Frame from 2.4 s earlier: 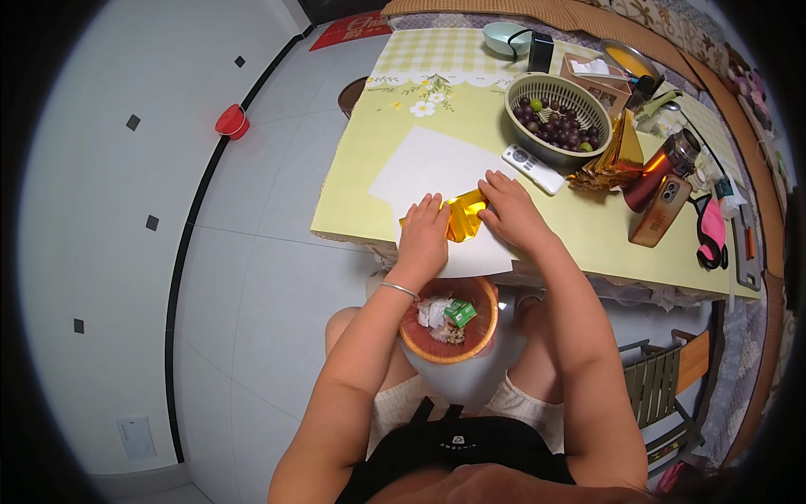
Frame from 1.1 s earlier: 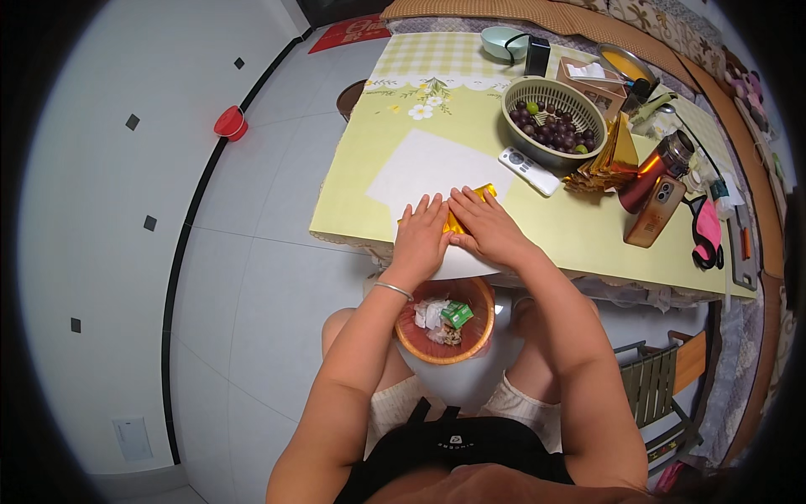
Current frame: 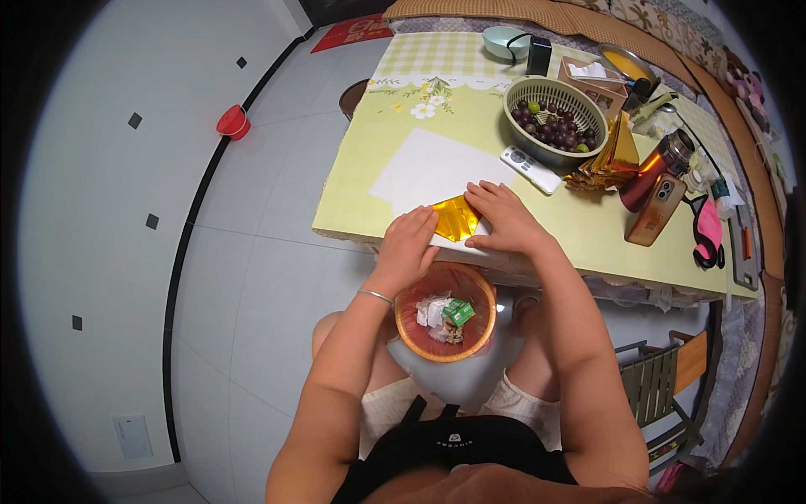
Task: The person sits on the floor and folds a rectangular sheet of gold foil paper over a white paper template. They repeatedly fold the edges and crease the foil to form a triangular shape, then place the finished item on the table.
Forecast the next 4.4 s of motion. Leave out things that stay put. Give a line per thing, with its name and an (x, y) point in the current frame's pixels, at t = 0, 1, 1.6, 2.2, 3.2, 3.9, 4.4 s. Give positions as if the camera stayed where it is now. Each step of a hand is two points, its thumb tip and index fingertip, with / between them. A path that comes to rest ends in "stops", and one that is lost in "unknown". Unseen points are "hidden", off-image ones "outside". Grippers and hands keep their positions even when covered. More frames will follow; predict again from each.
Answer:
folded gold foil triangle: (455, 218) (441, 184) (435, 181) (433, 185) (443, 180) (625, 144) (624, 149)
white-backed gold foil sheet: (455, 246) (455, 246) (455, 246) (455, 246) (455, 246) (455, 246) (489, 239)
left hand: (441, 253)/(435, 214) (404, 205)/(400, 201) (393, 203)/(386, 196) (384, 197)/(381, 199) (390, 201)/(389, 188) (398, 204)/(403, 199) (429, 240)/(419, 214)
right hand: (471, 242)/(469, 193) (483, 188)/(486, 186) (480, 190)/(480, 187) (478, 191)/(477, 191) (493, 192)/(491, 195) (621, 175)/(615, 179) (626, 175)/(617, 178)

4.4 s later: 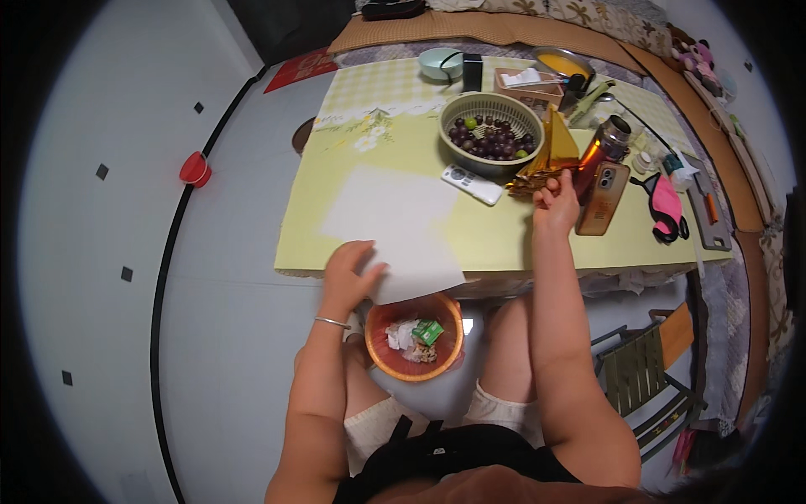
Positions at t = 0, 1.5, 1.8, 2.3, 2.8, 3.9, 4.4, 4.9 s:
white-backed gold foil sheet: (409, 258) (392, 229) (394, 231) stops
left hand: (382, 267)/(369, 243) (357, 251)/(349, 257) (358, 251)/(350, 257) (358, 248)/(348, 255) (412, 272)/(393, 231) (359, 247)/(342, 223) (358, 240)/(349, 235) (357, 240)/(358, 241)
right hand: (566, 171)/(557, 176) (429, 224)/(442, 223) (433, 226)/(447, 224) (433, 227)/(445, 226) (434, 228)/(445, 226) (432, 224)/(434, 205) (430, 221)/(432, 204) (441, 204)/(437, 209)

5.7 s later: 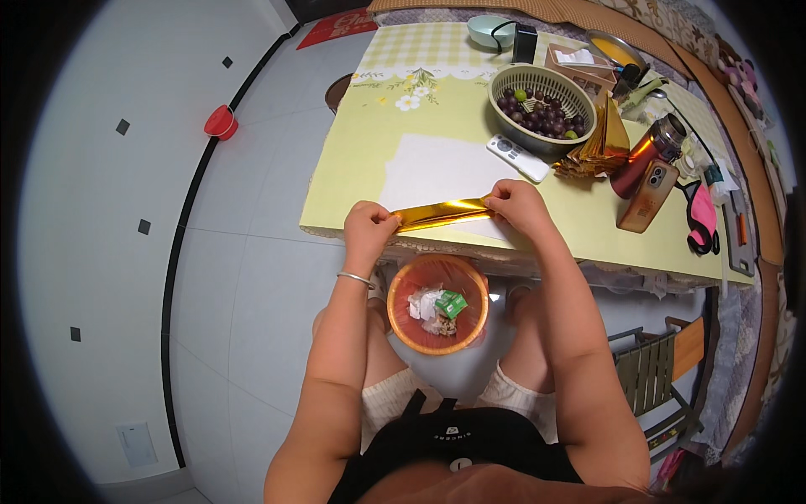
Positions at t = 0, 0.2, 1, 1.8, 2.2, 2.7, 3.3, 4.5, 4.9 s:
folded gold foil triangle: (615, 130) (615, 130) (615, 130) (615, 130) (615, 130) (615, 130) (615, 130) (603, 240) (532, 237)
white-backed gold foil sheet: (442, 213) (442, 216) (447, 215) (446, 217) (441, 218) (453, 231) (464, 212) (433, 231) (433, 231)
left hand: (395, 219)/(385, 222) (396, 221)/(385, 225) (410, 222)/(428, 212) (462, 266)/(443, 209) (429, 257)/(397, 218) (421, 241)/(428, 230) (431, 214)/(435, 206) (484, 264)/(495, 244) (494, 259)/(504, 257)
right hand: (486, 202)/(493, 207) (487, 207)/(496, 210) (488, 212)/(494, 201) (463, 274)/(447, 214) (490, 267)/(483, 203) (480, 233)/(484, 217) (493, 200)/(491, 183) (613, 254)/(615, 258) (537, 263)/(538, 258)

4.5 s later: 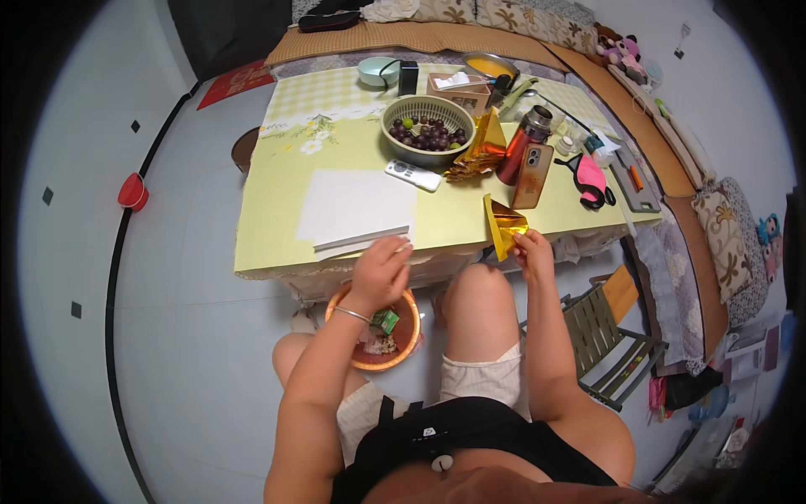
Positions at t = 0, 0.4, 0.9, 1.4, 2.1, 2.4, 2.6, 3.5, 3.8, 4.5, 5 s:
folded gold foil triangle: (504, 226) (431, 243) (408, 258) (402, 264) (419, 262) (424, 259) (421, 244) (403, 219) (419, 227) (404, 256) (418, 225)
left hand: (404, 267)/(409, 247) (412, 260)/(420, 256) (406, 259)/(408, 264) (405, 259)/(406, 262) (411, 267)/(412, 273) (410, 267)/(412, 275) (405, 262)/(410, 269) (391, 250)/(390, 242) (400, 258)/(400, 240) (371, 252)/(382, 241) (364, 243)/(361, 220)
right hand: (514, 231)/(517, 234) (449, 253)/(449, 250) (425, 238)/(424, 235) (416, 242)/(418, 238) (419, 225)/(417, 225) (431, 214)/(424, 218) (427, 224)/(425, 226) (430, 232)/(439, 225) (420, 230)/(421, 232) (431, 247)/(422, 250) (436, 243)/(434, 245)

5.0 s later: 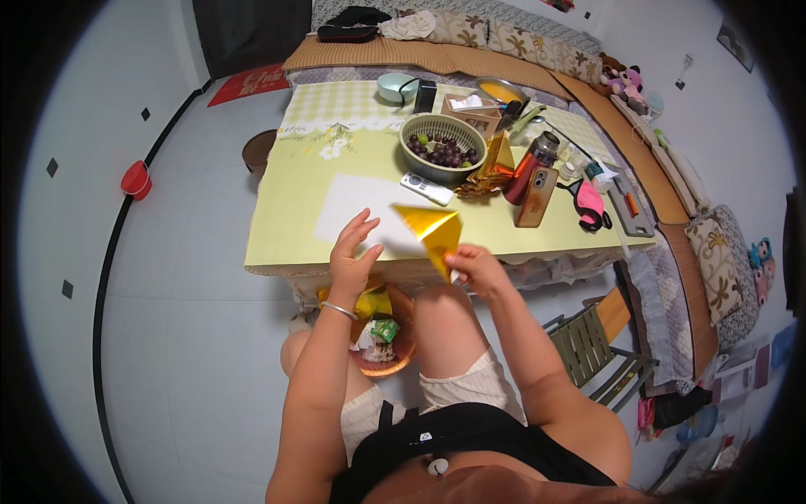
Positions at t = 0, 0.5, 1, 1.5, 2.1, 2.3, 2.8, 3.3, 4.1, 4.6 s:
folded gold foil triangle: (435, 233) (502, 159) (497, 155) (500, 151) (499, 154) (493, 153) (498, 148) (497, 151) (493, 161) (493, 161)
left hand: (379, 248)/(379, 224) (380, 252)/(383, 238) (376, 252)/(380, 242) (383, 255)/(386, 245) (377, 255)/(378, 246) (379, 257)/(378, 247) (382, 259)/(380, 250) (379, 258)/(379, 249) (340, 237)/(344, 236) (345, 255)/(347, 252)
right hand: (447, 254)/(445, 255) (500, 167)/(496, 171) (501, 163)/(496, 178) (504, 158)/(501, 147) (507, 144)/(502, 143) (497, 149)/(495, 144) (487, 165)/(486, 157) (490, 165)/(491, 160) (385, 311)/(384, 302) (381, 302)/(378, 304)

